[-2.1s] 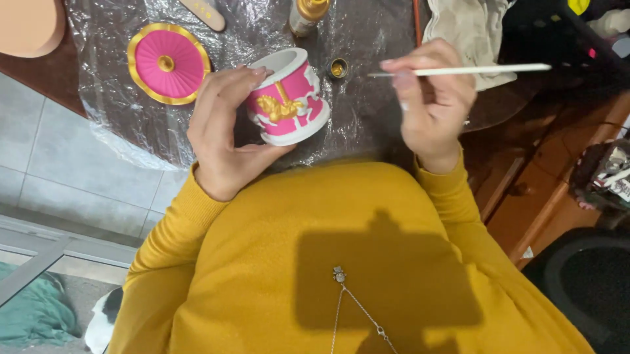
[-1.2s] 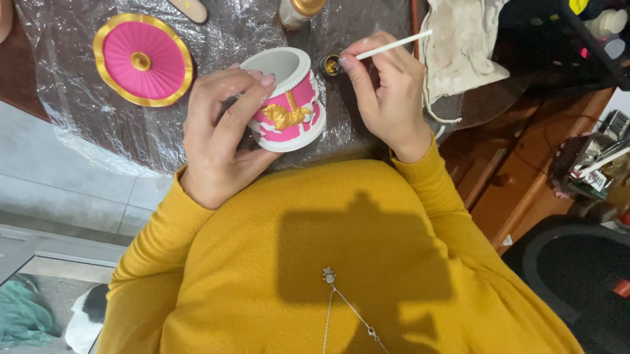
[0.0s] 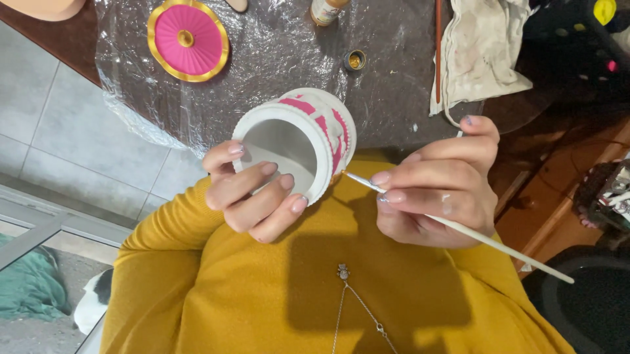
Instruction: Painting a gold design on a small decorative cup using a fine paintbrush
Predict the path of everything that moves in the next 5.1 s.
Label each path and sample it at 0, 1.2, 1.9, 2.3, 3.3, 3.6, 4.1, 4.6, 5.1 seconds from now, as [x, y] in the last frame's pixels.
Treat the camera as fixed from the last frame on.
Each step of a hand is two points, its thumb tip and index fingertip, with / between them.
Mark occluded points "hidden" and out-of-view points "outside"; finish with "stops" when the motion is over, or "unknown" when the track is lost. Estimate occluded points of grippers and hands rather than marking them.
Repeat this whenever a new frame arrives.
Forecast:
fine white-handled paintbrush: [457, 226] [464, 224] [460, 228] [461, 221] [469, 213] [469, 214] [466, 227] [461, 240] [460, 245]
left hand: [278, 200]/[297, 201] [285, 203]/[304, 204] [289, 200]/[306, 202] [287, 202]/[304, 202] [280, 201]/[301, 203] [279, 194]/[298, 200] [284, 202]/[305, 202] [298, 204]/[311, 204] [297, 206]/[309, 204]
right hand: [393, 191]/[395, 202] [393, 186]/[390, 202] [393, 189]/[387, 203] [394, 187]/[390, 196] [397, 182]/[401, 190] [404, 183]/[406, 193] [400, 190]/[396, 201] [409, 179]/[386, 202] [394, 199]/[384, 204]

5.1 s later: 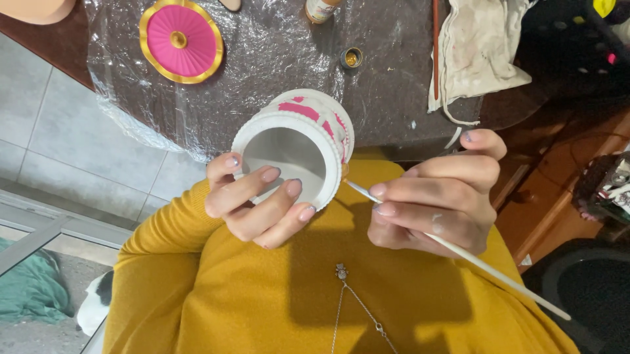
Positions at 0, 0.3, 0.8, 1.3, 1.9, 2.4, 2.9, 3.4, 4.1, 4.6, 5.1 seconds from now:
pink and white carousel cup: [293, 149] [292, 150] [292, 148] [283, 111] [287, 116] [313, 162] [313, 166] [313, 166] [311, 160] stops
fine white-handled paintbrush: [457, 250] [461, 233] [460, 222] [418, 63] [397, 67] [487, 159] [466, 149] [469, 157] [470, 172] [464, 183] [459, 207]
left hand: [292, 210]/[305, 208] [277, 207]/[296, 207] [265, 190]/[278, 200] [309, 138]/[234, 97] [308, 145]/[244, 99] [319, 192]/[298, 118] [316, 202]/[301, 121] [318, 200]/[301, 125] [329, 193]/[299, 129] stops
right hand: [389, 203]/[380, 209] [394, 194]/[395, 203] [392, 186]/[394, 196] [372, 60]/[377, 66] [357, 62]/[363, 72] [394, 170]/[395, 171] [387, 162]/[386, 164] [386, 166]/[385, 168] [385, 170]/[384, 172] [374, 173]/[374, 176] [377, 170]/[379, 177]

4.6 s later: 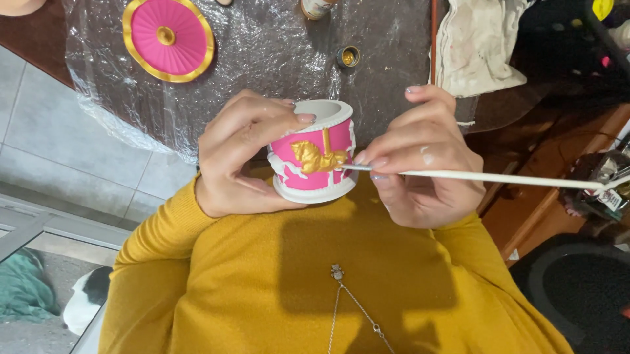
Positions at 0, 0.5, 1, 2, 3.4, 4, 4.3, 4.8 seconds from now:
pink and white carousel cup: [312, 151] [311, 150] [309, 152] [270, 107] [263, 124] [275, 130] stops
fine white-handled paintbrush: [471, 176] [466, 200] [464, 210] [485, 74] [487, 202] [479, 218] [505, 220] [499, 228]
left hand: [327, 187]/[301, 121] [325, 189]/[300, 121] [324, 189]/[296, 121] [290, 142]/[221, 110] [286, 171]/[217, 162] [304, 176]/[221, 177] [304, 179]/[232, 184] [291, 179]/[235, 175]
right hand: [378, 167]/[378, 170] [382, 164]/[383, 171] [381, 181]/[383, 176] [429, 66]/[419, 60] [383, 185]/[385, 177] [378, 208]/[378, 191] [398, 213]/[398, 190] [390, 218]/[382, 199]

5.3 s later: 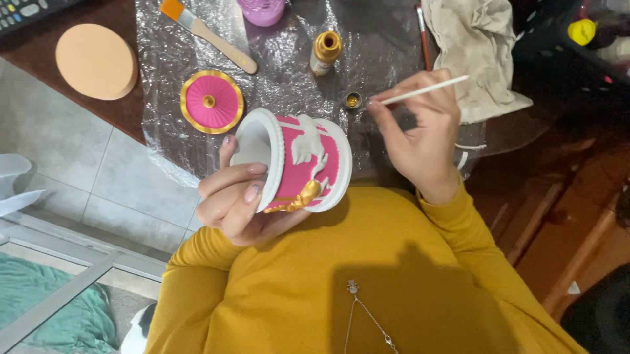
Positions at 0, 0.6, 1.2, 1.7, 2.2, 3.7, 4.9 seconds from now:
pink and white carousel cup: [292, 161] [300, 159] [298, 150] [291, 154] [295, 150] [304, 130] [306, 195]
fine white-handled paintbrush: [414, 92] [433, 94] [470, 236] [465, 235] [461, 245] [447, 184] [460, 128]
left hand: [315, 193]/[253, 194] [322, 198]/[258, 186] [317, 191]/[241, 195] [314, 194]/[235, 200] [321, 193]/[240, 191] [339, 164]/[251, 125] [305, 240]/[326, 150]
right hand: [370, 97]/[374, 102] [387, 90]/[391, 92] [381, 223]/[382, 213] [369, 219]/[365, 211] [361, 219]/[366, 218] [369, 154]/[372, 152] [368, 188]/[362, 179]

